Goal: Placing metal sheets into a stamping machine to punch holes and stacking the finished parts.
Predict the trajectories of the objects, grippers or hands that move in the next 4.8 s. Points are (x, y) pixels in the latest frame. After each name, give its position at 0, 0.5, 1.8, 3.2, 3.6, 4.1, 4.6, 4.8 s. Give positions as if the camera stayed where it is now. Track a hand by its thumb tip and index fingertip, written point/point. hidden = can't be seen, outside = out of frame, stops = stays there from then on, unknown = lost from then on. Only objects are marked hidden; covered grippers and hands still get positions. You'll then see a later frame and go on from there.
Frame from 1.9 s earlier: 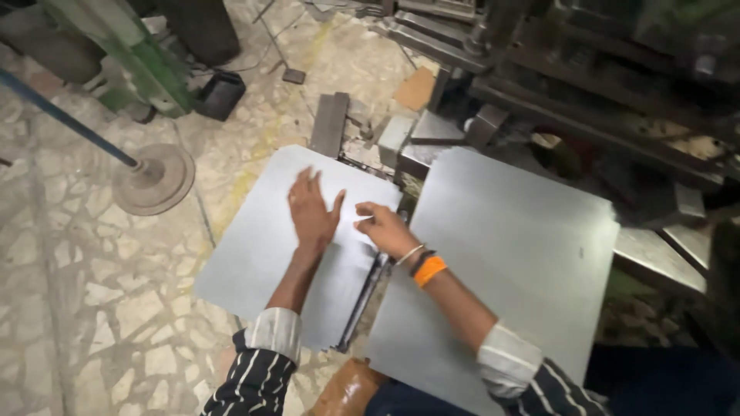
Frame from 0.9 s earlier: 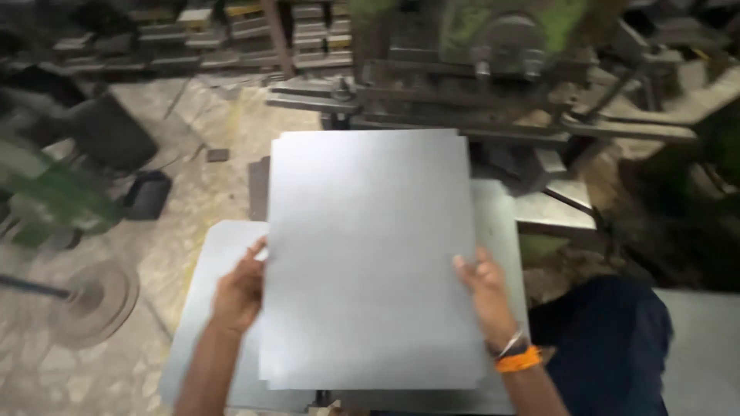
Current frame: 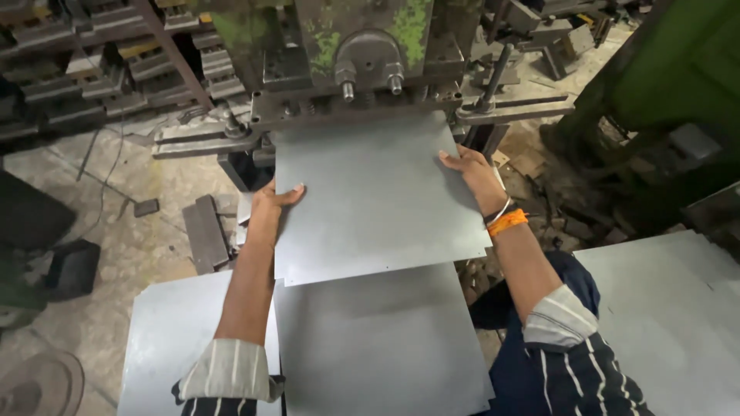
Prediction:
grey notched metal sheet: (372, 188) (374, 190) (359, 344) stops
grey notched metal sheet: (202, 352) (202, 352) (202, 352) (183, 385) (101, 352) (355, 261) (362, 186) (362, 193)
left hand: (308, 189)/(296, 177) (308, 190)/(297, 179) (229, 335)/(202, 317) (55, 386)/outside outside (216, 313)/(230, 296) (286, 202)/(277, 186) (288, 197)/(278, 185)
right hand: (436, 153)/(439, 152) (435, 160)/(439, 151) (360, 292)/(351, 272) (182, 406)/(182, 387) (229, 347)/(227, 318) (432, 266)/(432, 239) (431, 169)/(435, 152) (428, 165)/(430, 152)

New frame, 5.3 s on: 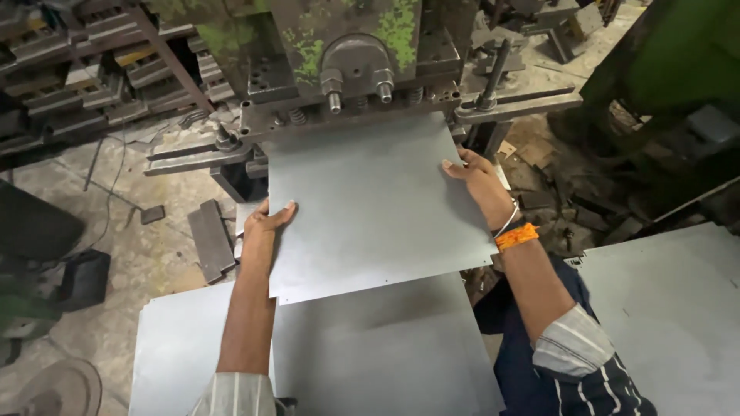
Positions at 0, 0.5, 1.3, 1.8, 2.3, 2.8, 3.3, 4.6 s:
grey notched metal sheet: (370, 199) (368, 199) (363, 330) (333, 332) (346, 323) (362, 312) (367, 331) (367, 331)
grey notched metal sheet: (206, 356) (206, 356) (206, 356) (206, 356) (209, 386) (175, 390) (183, 395) (173, 360)
left hand: (293, 207)/(285, 197) (293, 201)/(284, 192) (289, 376)/(273, 344) (199, 326)/(160, 325) (115, 387)/(90, 398) (212, 322)/(192, 314) (134, 374)/(87, 410) (20, 383)/(37, 401)
right hand: (442, 166)/(443, 156) (436, 165)/(442, 162) (445, 317)/(445, 288) (236, 346)/(219, 327) (294, 351)/(287, 308) (318, 342)/(301, 301) outside/(219, 375) (283, 335)/(285, 308)

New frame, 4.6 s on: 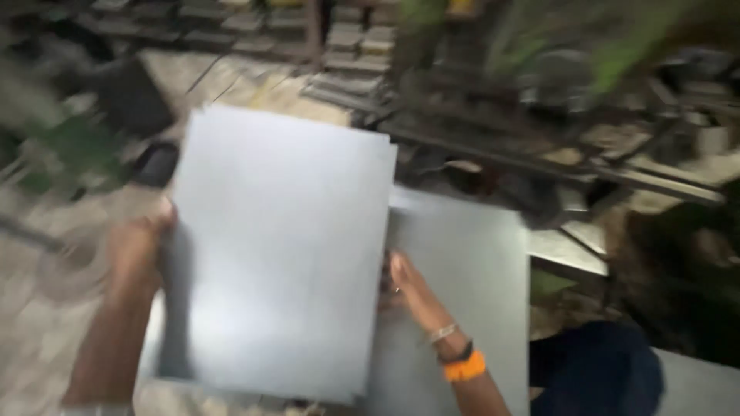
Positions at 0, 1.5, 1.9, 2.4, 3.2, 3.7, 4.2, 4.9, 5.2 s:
grey notched metal sheet: (283, 248) (501, 196) (495, 199) (501, 204) (451, 332) stops
grey notched metal sheet: hidden (298, 272) (298, 272) (298, 272) (298, 272) (230, 305) (297, 259) (515, 206) (508, 196)
left hand: (167, 210)/(167, 232) (448, 172)/(434, 158) (444, 172)/(430, 160) (442, 176)/(432, 163) (313, 251)/(288, 229) (164, 272)/(149, 293) (204, 222)/(203, 236) (452, 196)/(438, 161) (445, 180)/(433, 154)
right hand: (397, 267)/(388, 248) (590, 186)/(595, 176) (586, 187)/(589, 177) (587, 193)/(598, 171) (380, 283)/(376, 243) (318, 308)/(301, 279) (402, 303)/(393, 287) (609, 220)/(610, 208) (599, 201)/(601, 186)

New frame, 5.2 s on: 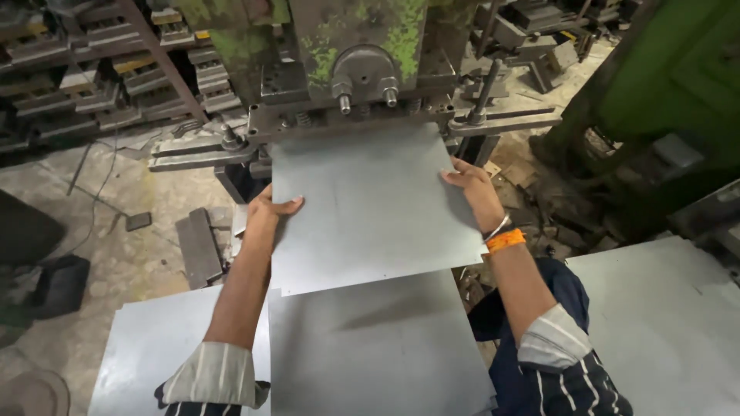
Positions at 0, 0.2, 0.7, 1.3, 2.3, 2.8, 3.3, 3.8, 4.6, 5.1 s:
grey notched metal sheet: (368, 199) (368, 201) (367, 198) (366, 210) (373, 343) stops
grey notched metal sheet: (183, 356) (183, 356) (183, 356) (183, 356) (167, 389) (111, 386) (329, 284) (371, 204) (364, 197) (369, 196)
left hand: (308, 205)/(292, 183) (307, 204)/(291, 184) (303, 200)/(287, 183) (302, 209)/(284, 193) (91, 385)/outside outside (258, 314)/(245, 280) (306, 205)/(292, 186) (304, 195)/(290, 180) (303, 191)/(288, 177)
right hand: (444, 175)/(445, 160) (442, 175)/(441, 163) (440, 173)/(440, 165) (444, 186)/(446, 169) (172, 377)/(161, 364) (211, 351)/(204, 338) (415, 267)/(413, 252) (441, 178)/(438, 164) (430, 165)/(431, 156) (432, 165)/(433, 157)

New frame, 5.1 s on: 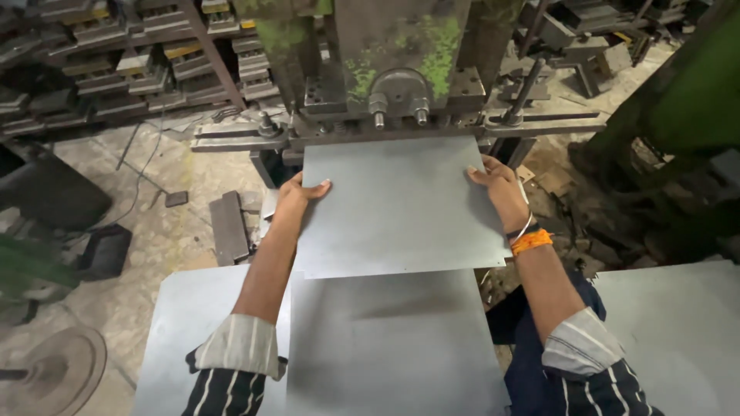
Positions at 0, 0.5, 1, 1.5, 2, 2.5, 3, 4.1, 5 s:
grey notched metal sheet: (399, 196) (383, 287) (368, 318) stops
grey notched metal sheet: (214, 341) (214, 341) (214, 341) (185, 371) (165, 325) (376, 257) (415, 217) (398, 192) (394, 256)
left hand: (334, 189)/(319, 173) (309, 311)/(288, 273) (251, 306)/(229, 290) (116, 357)/(83, 395) (79, 324)/(91, 340) (305, 275)/(295, 252) (346, 230)/(335, 204) (327, 193)/(316, 175) (321, 284)/(298, 256)
right hand: (467, 169)/(468, 160) (464, 291)/(468, 259) (342, 295)/(338, 286) (220, 343)/(222, 331) (248, 325)/(265, 294) (455, 248)/(462, 224) (489, 192)/(496, 183) (460, 165)/(463, 155) (462, 254)/(477, 223)

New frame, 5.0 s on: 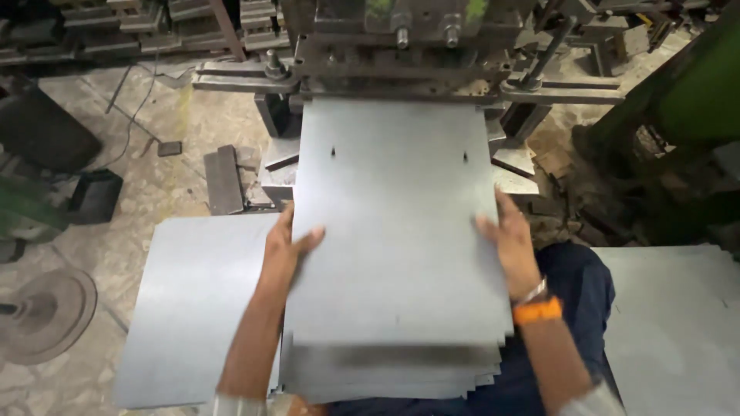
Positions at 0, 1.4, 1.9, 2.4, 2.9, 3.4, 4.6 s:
grey notched metal sheet: (397, 214) (384, 295) (384, 295) (384, 295) (384, 295) (384, 295) hidden
grey notched metal sheet: (206, 306) (143, 278) (326, 228) (399, 150) (400, 144) (398, 144) (395, 256)
left hand: (321, 235)/(298, 205) (36, 278)/(36, 307) (232, 224)/(237, 213) (329, 146)/(320, 136) (332, 133)/(321, 116) (328, 133)/(318, 118) (329, 229)/(309, 222)
right hand: (467, 217)/(486, 187) (220, 267)/(249, 238) (404, 221)/(414, 198) (473, 133)/(476, 120) (473, 119)/(476, 110) (474, 119)/(475, 116) (454, 238)/(467, 217)

